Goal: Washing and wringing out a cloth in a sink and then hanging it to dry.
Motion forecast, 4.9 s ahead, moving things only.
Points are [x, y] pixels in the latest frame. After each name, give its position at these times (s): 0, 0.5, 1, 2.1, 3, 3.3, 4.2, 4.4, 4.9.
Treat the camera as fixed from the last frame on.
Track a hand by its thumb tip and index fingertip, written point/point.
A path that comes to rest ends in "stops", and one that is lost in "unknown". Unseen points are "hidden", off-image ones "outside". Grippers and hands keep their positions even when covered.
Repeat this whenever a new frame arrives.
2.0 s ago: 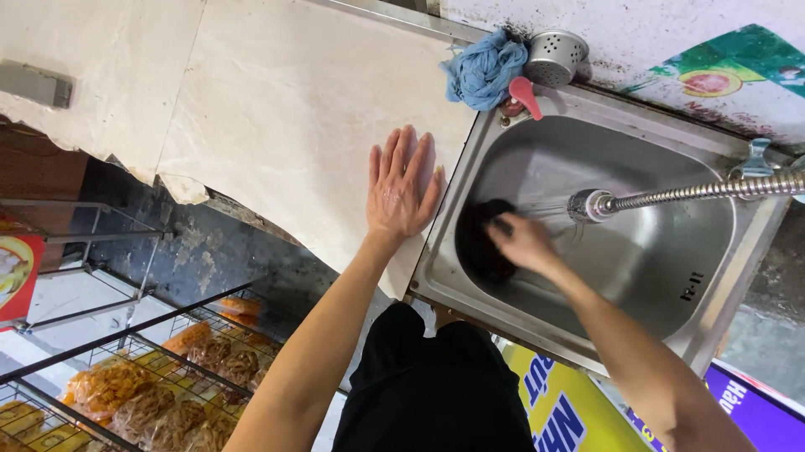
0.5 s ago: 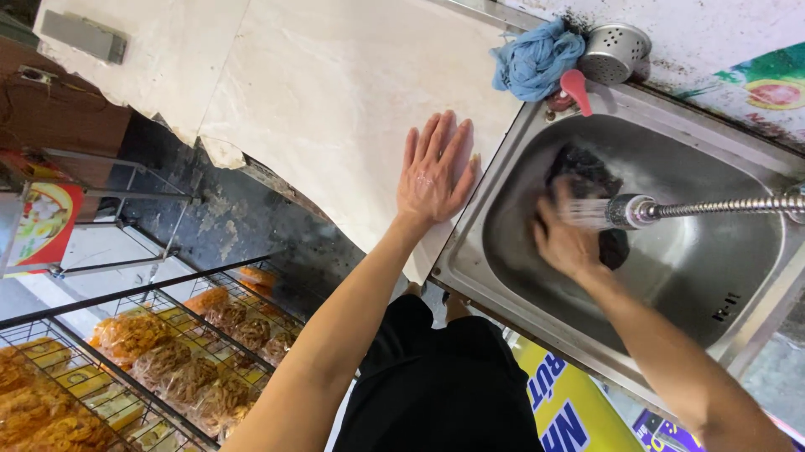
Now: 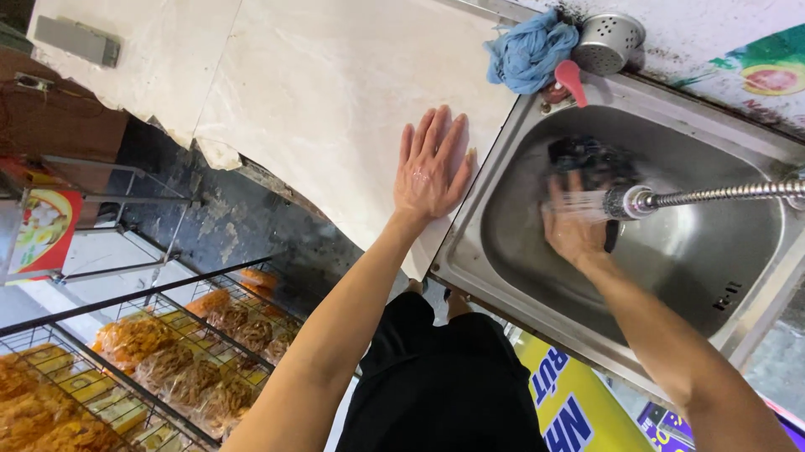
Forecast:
dark checkered cloth with magenta stripe: [589, 158] [537, 221] [572, 164] [546, 179] [612, 271] [602, 291] [567, 221] [539, 220] [520, 228]
dark checkered cloth with magenta stripe: [608, 229] hidden hidden [605, 175] [607, 234] [607, 234] [607, 234] [621, 235] [581, 182]
left hand: [469, 160]/[459, 117] [470, 161]/[461, 119] [470, 161]/[460, 120] [468, 165]/[460, 123] [475, 168]/[471, 126] [477, 174]/[473, 128] [478, 167]/[474, 123] stops
right hand: [548, 205]/[567, 177] [591, 184]/[593, 178] [539, 221]/[547, 184] [526, 216]/[536, 182] [643, 253]/[690, 223] [623, 300]/[629, 294] [580, 247]/[600, 217] [576, 256]/[601, 227] [532, 221]/[552, 177]

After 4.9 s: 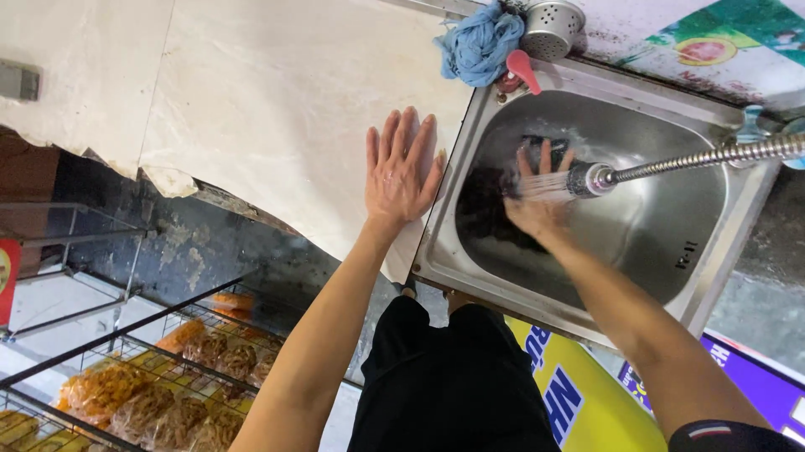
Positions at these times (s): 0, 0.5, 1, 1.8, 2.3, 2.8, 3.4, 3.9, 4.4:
dark checkered cloth with magenta stripe: [491, 211] [498, 192] [508, 179] [570, 233] [548, 230] [532, 225] [534, 188] [566, 225] [569, 214]
dark checkered cloth with magenta stripe: [541, 161] [556, 157] [535, 135] [537, 171] [538, 190] [519, 153] [529, 150] [664, 322] [664, 322]
flexible chrome faucet with spray head: [592, 180] [592, 180] [592, 180] [592, 180] [592, 180] [592, 180] [592, 180] [592, 180] [630, 162]
left hand: [440, 159]/[428, 116] [441, 159]/[428, 116] [444, 158]/[431, 114] [449, 160]/[437, 116] [446, 160]/[433, 117] [442, 159]/[430, 114] [443, 160]/[431, 117] [463, 154]/[451, 115] [657, 167]/[641, 149]
right hand: [501, 202]/[514, 158] [514, 189]/[521, 158] [515, 192]/[524, 157] [602, 205]/[600, 190] [582, 211]/[583, 194] [511, 202]/[516, 172] [527, 218]/[519, 184] [584, 250]/[592, 221] [570, 233]/[589, 214]

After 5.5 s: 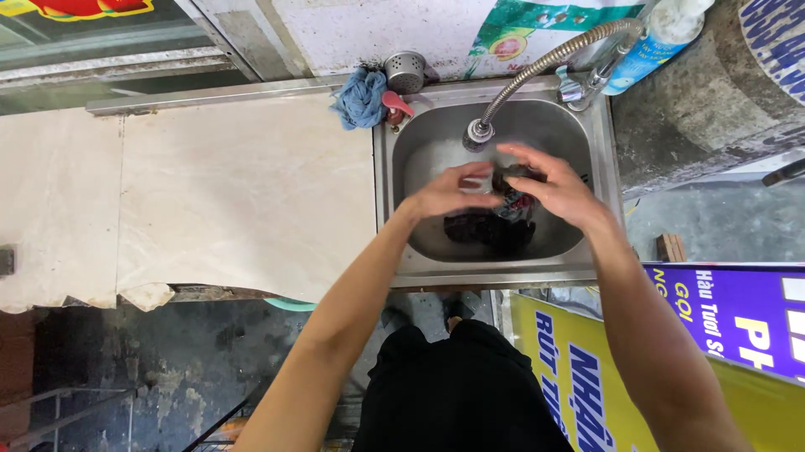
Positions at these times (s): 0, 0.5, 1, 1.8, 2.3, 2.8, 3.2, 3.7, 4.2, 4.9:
dark checkered cloth with magenta stripe: [513, 195] [478, 197] [490, 129] [467, 190] [460, 177] [465, 174] [472, 162] [467, 121] [496, 159] [483, 175]
left hand: [486, 193]/[482, 175] [495, 188]/[487, 179] [482, 100]/[462, 103] [457, 193]/[449, 186] [445, 176]/[436, 168] [457, 218]/[460, 209] [454, 148]/[449, 145] [481, 161]/[481, 117] [495, 167]/[512, 114] [487, 182]/[511, 202]
right hand: [511, 184]/[501, 151] [513, 196]/[504, 172] [569, 104]/[554, 103] [474, 176]/[479, 160] [471, 183]/[474, 166] [486, 212]/[481, 189] [510, 152]/[511, 146] [482, 107]/[482, 90] [478, 196]/[508, 154] [505, 153]/[482, 138]

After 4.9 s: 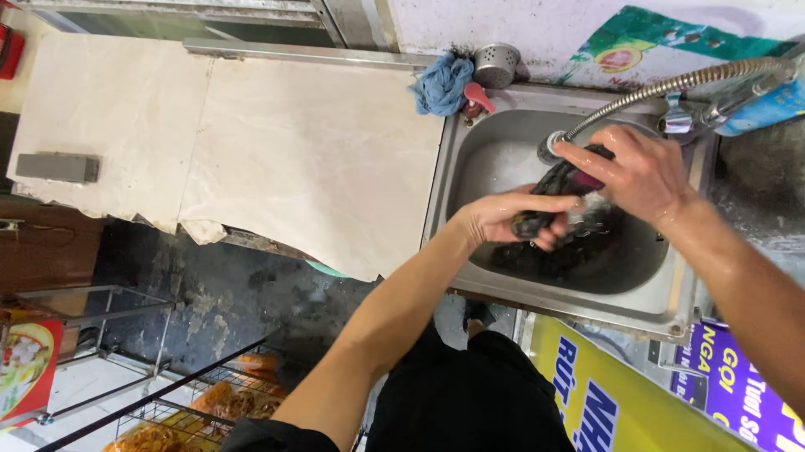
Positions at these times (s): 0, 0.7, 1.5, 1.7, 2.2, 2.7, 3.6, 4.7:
dark checkered cloth with magenta stripe: [560, 191] [522, 137] [565, 182] [561, 183] [549, 190] [340, 164] [324, 148] [324, 148]
dark checkered cloth with magenta stripe: [566, 249] [566, 249] [566, 249] [566, 249] [566, 249] [581, 238] [541, 193] [512, 201]
left hand: [557, 196]/[575, 221] [553, 155]/[538, 167] [572, 204]/[556, 203] [544, 185]/[535, 184] [543, 177]/[543, 164] [332, 176]/[323, 134] [541, 176]/[544, 169] [480, 259]/[485, 252]
right hand: [583, 167]/[562, 147] [576, 170]/[551, 173] [580, 182]/[578, 168] [569, 201]/[578, 200] [530, 209]/[544, 211] [529, 257]/[516, 241] [571, 175]/[573, 167] [520, 264]/[526, 249]

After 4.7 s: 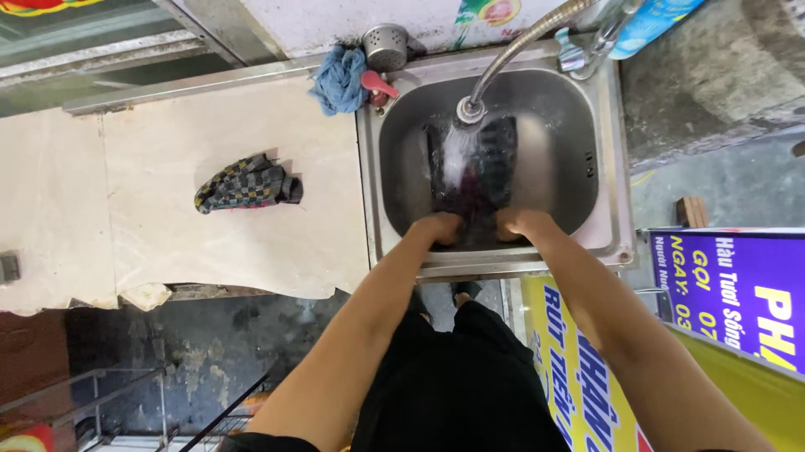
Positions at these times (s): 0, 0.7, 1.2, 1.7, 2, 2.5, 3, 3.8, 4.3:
dark checkered cloth with magenta stripe: [473, 176] [521, 120] [470, 129] [474, 147] [488, 131] [487, 127] [457, 101] [502, 137] [507, 152]
chrome tap handle: [570, 53] [570, 53] [570, 53] [587, 34] [579, 71] stops
left hand: [455, 240]/[459, 232] [519, 146]/[515, 82] [467, 128]/[476, 109] [464, 138]/[483, 113] [481, 131]/[499, 92] [491, 167]/[487, 113] [489, 127]/[483, 117] stops
right hand: [495, 236]/[498, 220] [508, 103]/[504, 87] [546, 92]/[551, 75] [569, 43]/[574, 38] [506, 149]/[516, 94] [506, 128]/[493, 85] [513, 111]/[502, 53] [507, 154]/[521, 148] [489, 170]/[514, 167]

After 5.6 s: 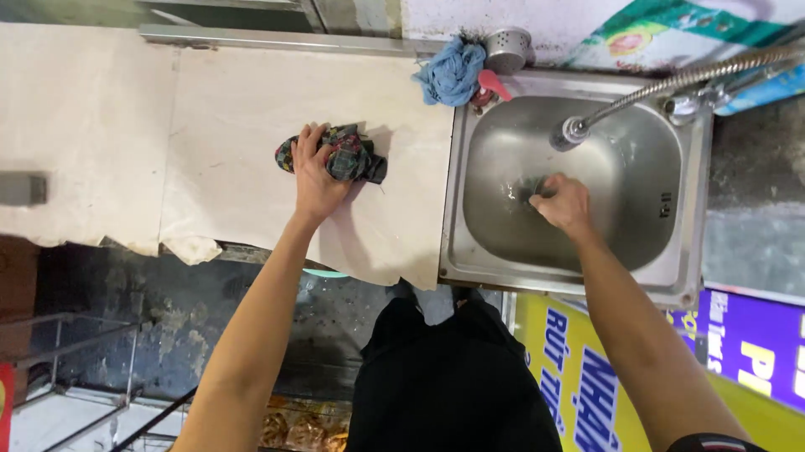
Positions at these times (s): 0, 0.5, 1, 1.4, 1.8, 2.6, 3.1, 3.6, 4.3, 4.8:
right hand: [535, 199]/[546, 186] [526, 202]/[530, 183] [535, 191]/[540, 189] [525, 199]/[542, 175] [522, 200]/[538, 173] [531, 207]/[531, 190] [531, 205]/[536, 175] [533, 203]/[538, 178] [529, 203]/[533, 176] [533, 208]/[532, 192]

